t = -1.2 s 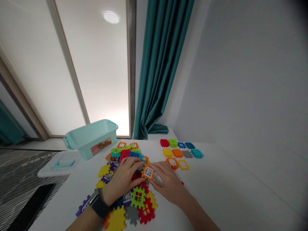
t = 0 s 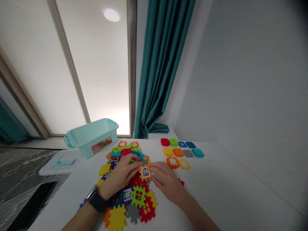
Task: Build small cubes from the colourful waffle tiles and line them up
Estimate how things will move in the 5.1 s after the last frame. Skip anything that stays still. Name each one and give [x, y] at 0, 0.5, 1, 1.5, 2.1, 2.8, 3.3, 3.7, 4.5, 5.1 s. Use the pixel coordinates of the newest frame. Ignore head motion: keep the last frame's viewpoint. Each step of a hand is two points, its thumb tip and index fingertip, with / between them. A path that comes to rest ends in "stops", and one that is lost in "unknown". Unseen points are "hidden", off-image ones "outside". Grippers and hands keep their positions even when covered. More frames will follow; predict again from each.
orange waffle tile with white window: [145, 173] [146, 168] [149, 171] [149, 173] [147, 167] [149, 170] [146, 171] [146, 169] [164, 165] [174, 160]
left hand: [139, 169]/[144, 165] [141, 176]/[143, 163] [141, 170]/[144, 170] [143, 179]/[145, 166] [140, 172]/[141, 164] [142, 174]/[144, 168] [141, 178]/[143, 165] [142, 177]/[143, 164] [156, 173]/[158, 161] [168, 165]/[167, 158]
right hand: [153, 176]/[147, 171] [153, 174]/[149, 170] [154, 172]/[151, 173] [152, 168]/[152, 170] [156, 173]/[150, 165] [154, 170]/[152, 171] [154, 172]/[150, 163] [154, 175]/[148, 167] [171, 170]/[166, 166] [180, 164]/[178, 162]

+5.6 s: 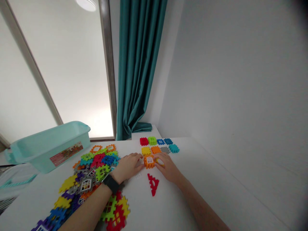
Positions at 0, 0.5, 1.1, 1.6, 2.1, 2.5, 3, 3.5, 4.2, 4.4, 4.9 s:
left hand: [143, 165]/[143, 160] [145, 164]/[145, 158] [145, 164]/[145, 158] [145, 164]/[145, 159] [144, 161]/[144, 156] [142, 159]/[142, 154] [123, 174]/[125, 169] [114, 176]/[119, 171] [116, 177]/[119, 171] [115, 177]/[119, 171] [115, 173]/[120, 168]
right hand: [156, 163]/[153, 161] [155, 163]/[153, 161] [155, 164]/[153, 162] [156, 164]/[153, 162] [158, 165]/[152, 159] [156, 167]/[149, 159] [147, 173]/[142, 168] [126, 179]/[123, 178] [125, 191]/[122, 179] stops

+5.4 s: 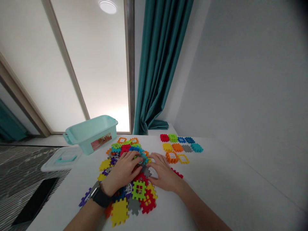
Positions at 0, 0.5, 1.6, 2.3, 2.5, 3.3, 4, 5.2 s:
solid grey waffle tile: [147, 171] [152, 165] [148, 165] [147, 166] [147, 166] [148, 163] [146, 166] [151, 169]
left hand: [139, 167]/[143, 162] [143, 174]/[145, 159] [143, 174]/[144, 161] [143, 173]/[145, 161] [141, 173]/[145, 160] [144, 172]/[144, 161] [136, 171]/[144, 161] [144, 165]/[141, 175]
right hand: [149, 179]/[146, 170] [157, 171]/[155, 163] [154, 170]/[149, 164] [153, 172]/[150, 168] [154, 173]/[150, 170] [152, 171]/[151, 168] [153, 171]/[149, 170] [155, 163]/[157, 170]

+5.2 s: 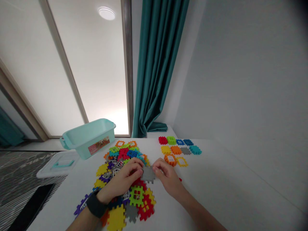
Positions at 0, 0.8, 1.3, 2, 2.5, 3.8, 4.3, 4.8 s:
solid grey waffle tile: [149, 174] [146, 171] [146, 169] [151, 168] [170, 163] [186, 150] stops
left hand: [142, 170]/[139, 180] [143, 179]/[143, 171] [142, 178]/[141, 165] [151, 179]/[146, 165] [167, 173]/[165, 161] [159, 164]/[158, 159] stops
right hand: [153, 167]/[155, 174] [154, 173]/[150, 175] [150, 177]/[148, 170] [155, 176]/[154, 170] [178, 171]/[173, 166] [190, 154]/[185, 150] stops

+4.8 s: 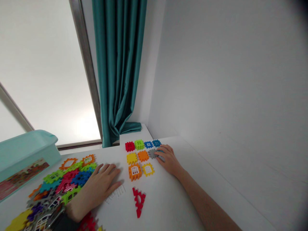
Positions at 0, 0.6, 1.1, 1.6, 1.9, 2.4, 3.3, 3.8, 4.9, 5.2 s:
grey waffle tile with white window: hidden hidden hidden hidden hidden [85, 195] [91, 191] [81, 211] [79, 212] [78, 211]
left hand: [121, 182]/[122, 173] [121, 182]/[121, 173] [119, 183]/[121, 175] [115, 184]/[120, 174] [99, 194]/[105, 184] [76, 205]/[85, 196] [72, 211]/[81, 197] [78, 214]/[77, 207] [83, 220]/[80, 200] [82, 217]/[79, 199]
right hand: [158, 158]/[154, 155] [156, 157]/[154, 157] [156, 159]/[153, 158] [138, 174]/[133, 176] [123, 183]/[118, 185] [108, 195]/[102, 193] [106, 193]/[97, 194] [100, 210]/[93, 209] [98, 206]/[90, 200] [98, 211]/[85, 206]

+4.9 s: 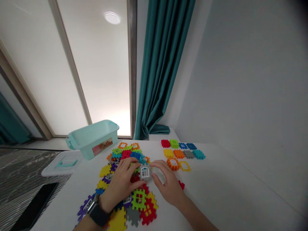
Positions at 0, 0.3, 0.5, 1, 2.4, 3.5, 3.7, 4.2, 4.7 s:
left hand: [143, 181]/[141, 167] [142, 180]/[141, 166] [141, 178]/[141, 165] [141, 178]/[141, 165] [141, 171]/[140, 180] [141, 170]/[141, 178] [142, 175]/[144, 174] [140, 181]/[142, 167] [140, 180]/[143, 167]
right hand: [154, 174]/[149, 168] [153, 179]/[146, 171] [153, 177]/[146, 172] [153, 176]/[149, 173] [151, 169]/[151, 173] [152, 172]/[151, 175] [153, 175]/[149, 175] [151, 181]/[147, 170] [152, 179]/[148, 171]

